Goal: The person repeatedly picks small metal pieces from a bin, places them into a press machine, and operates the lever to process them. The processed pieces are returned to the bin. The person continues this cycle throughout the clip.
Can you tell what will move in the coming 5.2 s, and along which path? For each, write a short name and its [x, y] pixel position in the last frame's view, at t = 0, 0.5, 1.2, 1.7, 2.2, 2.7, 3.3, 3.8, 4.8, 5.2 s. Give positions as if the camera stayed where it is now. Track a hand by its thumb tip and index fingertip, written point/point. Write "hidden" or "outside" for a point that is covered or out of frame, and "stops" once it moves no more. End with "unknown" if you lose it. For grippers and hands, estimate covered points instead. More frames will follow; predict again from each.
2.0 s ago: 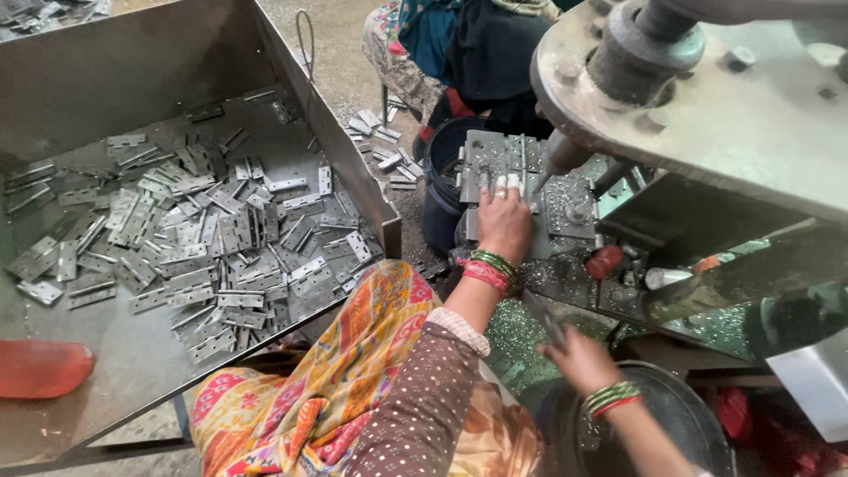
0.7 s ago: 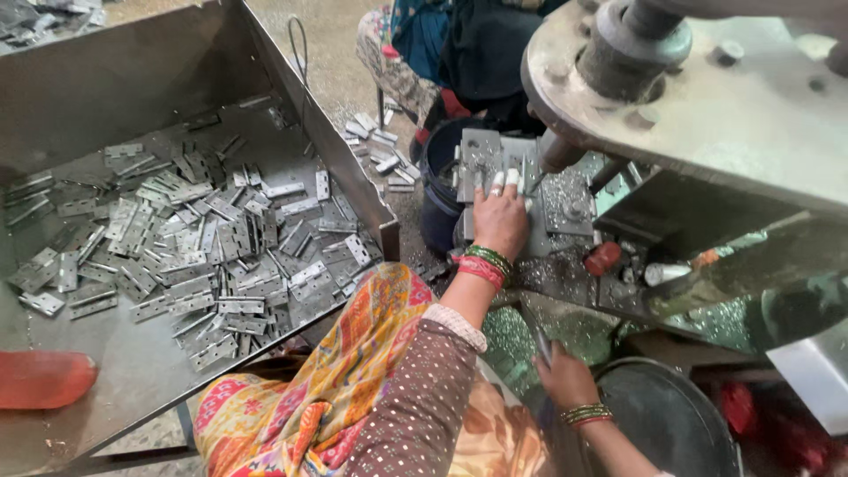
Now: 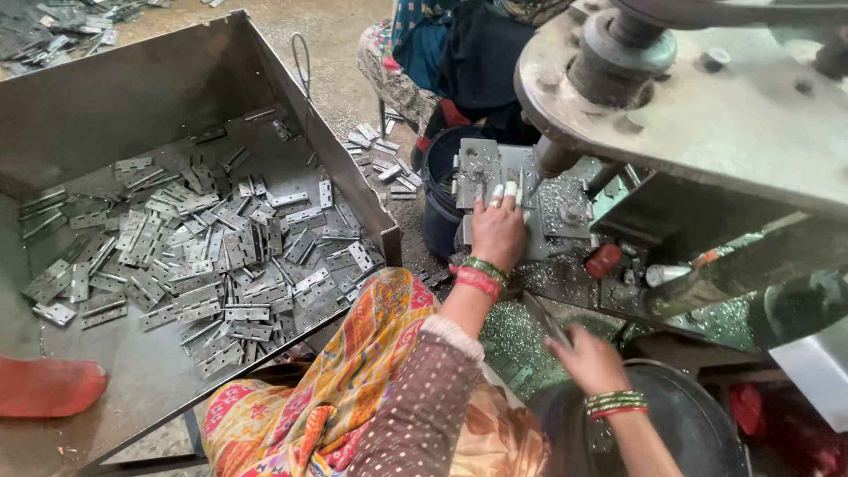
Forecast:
metal press lever: [549, 322] [550, 317] [552, 319] [540, 345] [541, 346] [544, 347] [557, 329] [554, 311] [553, 318] [554, 329]
steel hinge: [517, 180] [535, 237] [522, 219] [518, 210] [516, 195] [514, 184] [490, 172] hidden hidden hidden
steel hinge: hidden hidden hidden hidden hidden hidden hidden [269, 293] [317, 251] [495, 219]
left hand: [519, 220]/[517, 216] [529, 250]/[526, 229] [528, 248]/[519, 235] [523, 241]/[519, 225] [522, 221]/[515, 210] [520, 220]/[517, 211] [504, 211]/[505, 192] [283, 293]/[279, 279] [331, 254]/[325, 241] [512, 249]/[509, 221]
right hand: [552, 343]/[568, 340] [558, 326]/[575, 315] [554, 327]/[568, 320] [534, 361]/[552, 353] [533, 360]/[551, 355] [540, 366]/[556, 366] [551, 350]/[572, 349] [556, 342]/[573, 338] [552, 345]/[574, 346] [546, 346]/[570, 346]

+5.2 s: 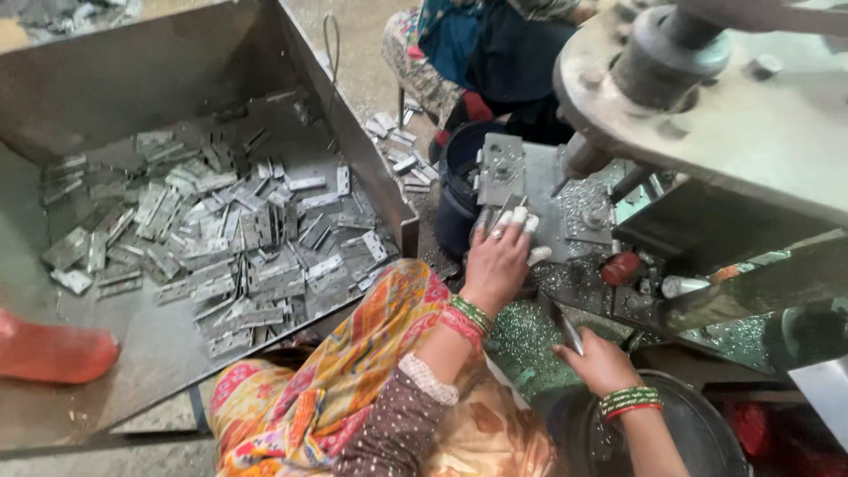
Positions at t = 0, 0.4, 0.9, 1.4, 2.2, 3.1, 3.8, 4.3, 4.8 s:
metal press lever: [566, 329] [567, 327] [560, 335] [553, 345] [561, 334] [566, 324] [564, 322] [550, 341] [553, 343]
steel hinge: [514, 213] [535, 234] [539, 204] [538, 205] [535, 190] [545, 246] [536, 235] [541, 200] [540, 186]
left hand: [529, 245]/[529, 216] [546, 266]/[540, 246] [541, 242]/[540, 222] [544, 234]/[541, 216] [540, 224]/[536, 209] [549, 265]/[556, 252] [546, 264]/[536, 235] [549, 226]/[539, 206] [544, 212]/[537, 200]
right hand: [556, 345]/[580, 347] [554, 349]/[584, 344] [552, 361]/[576, 370] [547, 363]/[566, 362] [558, 359]/[579, 359] [578, 323]/[606, 299] [578, 329]/[597, 310] [543, 362]/[564, 348] [551, 359]/[566, 352]

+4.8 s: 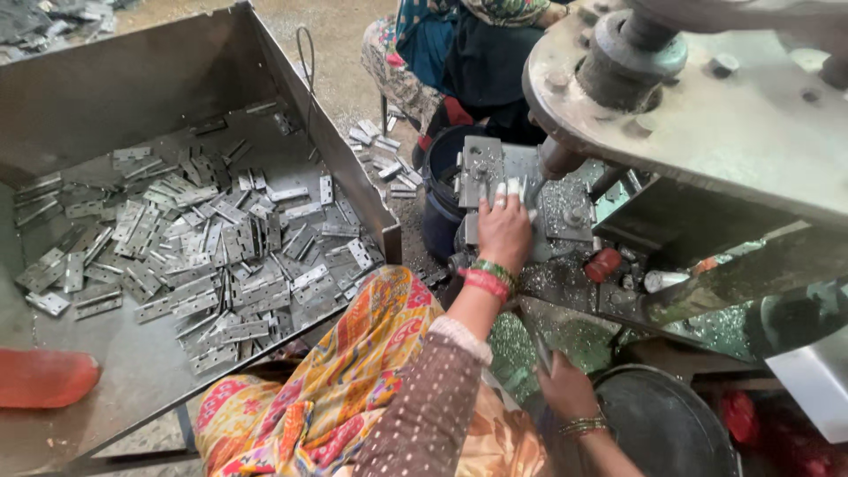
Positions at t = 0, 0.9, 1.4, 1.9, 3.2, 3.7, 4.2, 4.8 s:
metal press lever: [539, 344] [551, 323] [544, 318] [547, 309] [543, 309] [546, 322] [544, 325] [533, 339]
steel hinge: hidden hidden hidden [229, 274] [260, 258] [490, 215] [512, 235] [510, 202]
left hand: [524, 216]/[517, 204] [514, 218]/[515, 206] [393, 243]/[380, 223] [242, 283]/[244, 267] [272, 263]/[260, 248] [503, 248]/[510, 213] [518, 270]/[517, 240] [513, 234]/[512, 217]
right hand: [538, 361]/[553, 353] [545, 351]/[567, 349] [546, 346]/[564, 334] [551, 337]/[572, 325] [542, 334]/[569, 332] [537, 342]/[558, 335] [534, 345]/[560, 343] [523, 365]/[544, 355]

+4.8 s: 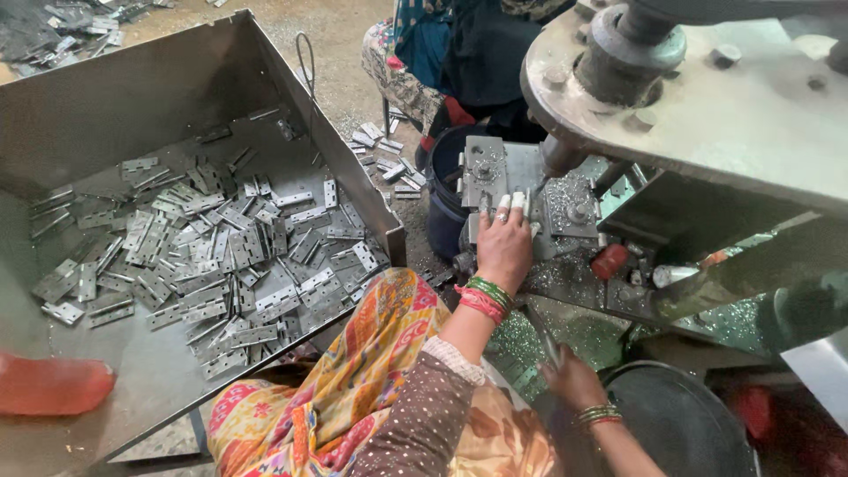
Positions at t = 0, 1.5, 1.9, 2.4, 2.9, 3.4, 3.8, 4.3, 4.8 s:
metal press lever: [547, 342] [564, 322] [570, 333] [570, 333] [570, 333] [559, 329] [555, 333] [552, 328] [552, 340]
steel hinge: [519, 204] [526, 199] [528, 209] [541, 234] [516, 226] [525, 206] [522, 204] [523, 193] [525, 191]
left hand: [524, 236]/[522, 220] [535, 254]/[529, 223] [531, 243]/[524, 228] [536, 248]/[537, 225] [533, 255]/[511, 224] [530, 234]/[527, 219] stops
right hand: [537, 368]/[559, 358] [572, 325]/[600, 301] [602, 316]/[610, 305] [600, 314]/[610, 305] [600, 317]/[608, 307] [560, 345]/[583, 320] [548, 354]/[569, 338] [549, 352]/[570, 340] [549, 363]/[571, 362]

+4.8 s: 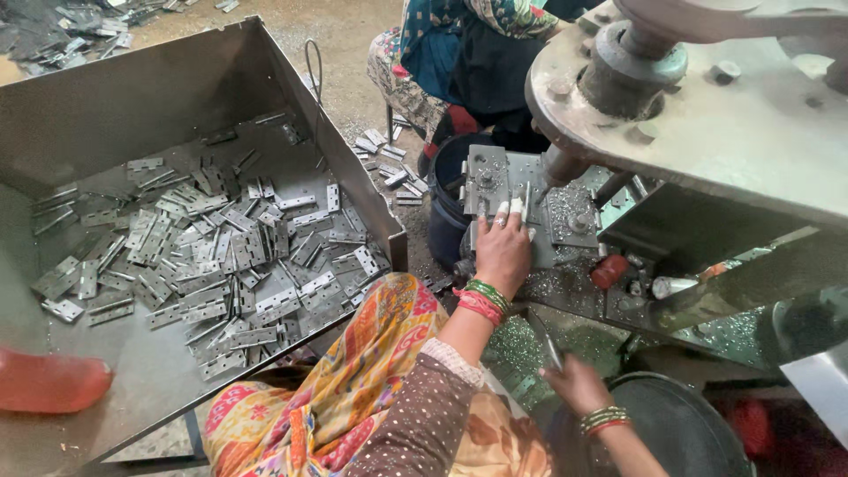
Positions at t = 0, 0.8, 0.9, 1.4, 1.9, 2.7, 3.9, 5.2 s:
metal press lever: [547, 344] [578, 330] stops
steel hinge: [523, 197] [522, 178] stops
steel hinge: hidden hidden hidden hidden [188, 386] [188, 386] [188, 386] [200, 360]
left hand: [524, 235]/[522, 221] [405, 331]/[406, 306] [332, 379]/[329, 355] outside/[256, 469] outside outside outside [234, 338]/[235, 316]
right hand: [544, 367]/[564, 367] [607, 337]/[587, 339] [548, 369]/[545, 357] [449, 396]/[435, 383] [389, 450]/[375, 398] [586, 438]/[587, 420] [556, 452]/[537, 423] outside

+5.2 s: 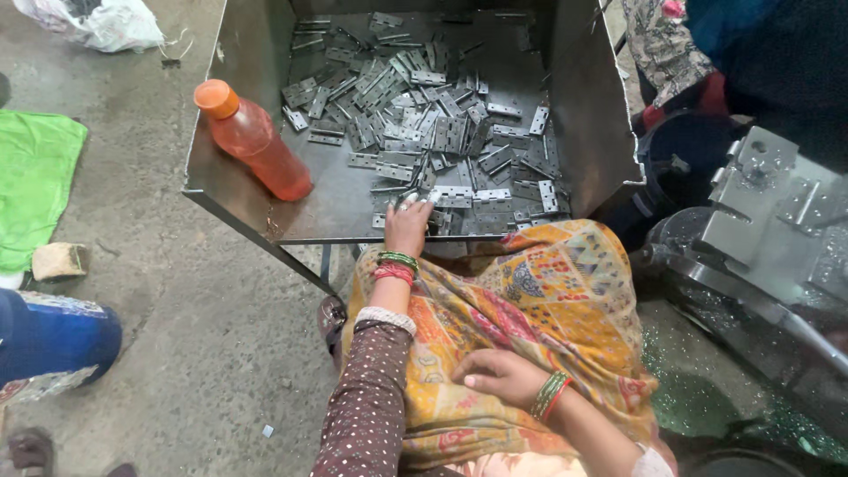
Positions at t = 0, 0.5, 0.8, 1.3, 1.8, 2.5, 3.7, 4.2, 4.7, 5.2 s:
metal press lever: [808, 337] [808, 337] [808, 337] [808, 337] [763, 356] [725, 370] [706, 378] stops
steel hinge: [390, 220] [396, 216] [403, 197] [579, 219] [775, 256] [780, 235] [794, 216] [792, 217] [790, 220] [795, 210]
left hand: [424, 218]/[434, 200] [428, 219]/[430, 208] [412, 202]/[401, 191] [563, 239]/[584, 213] [775, 304]/[781, 273] [788, 270]/[781, 254] [795, 249]/[788, 237] [786, 257]/[778, 248] [782, 256]/[774, 245] [788, 250]/[783, 241]
right hand: [467, 380]/[458, 378] [461, 360]/[458, 364] [461, 361]/[461, 367] [785, 337]/[801, 318] [749, 376]/[767, 381] [705, 403]/[747, 392] [691, 400]/[714, 405] [687, 400]/[705, 413] [688, 398]/[705, 407] [683, 407]/[699, 414]

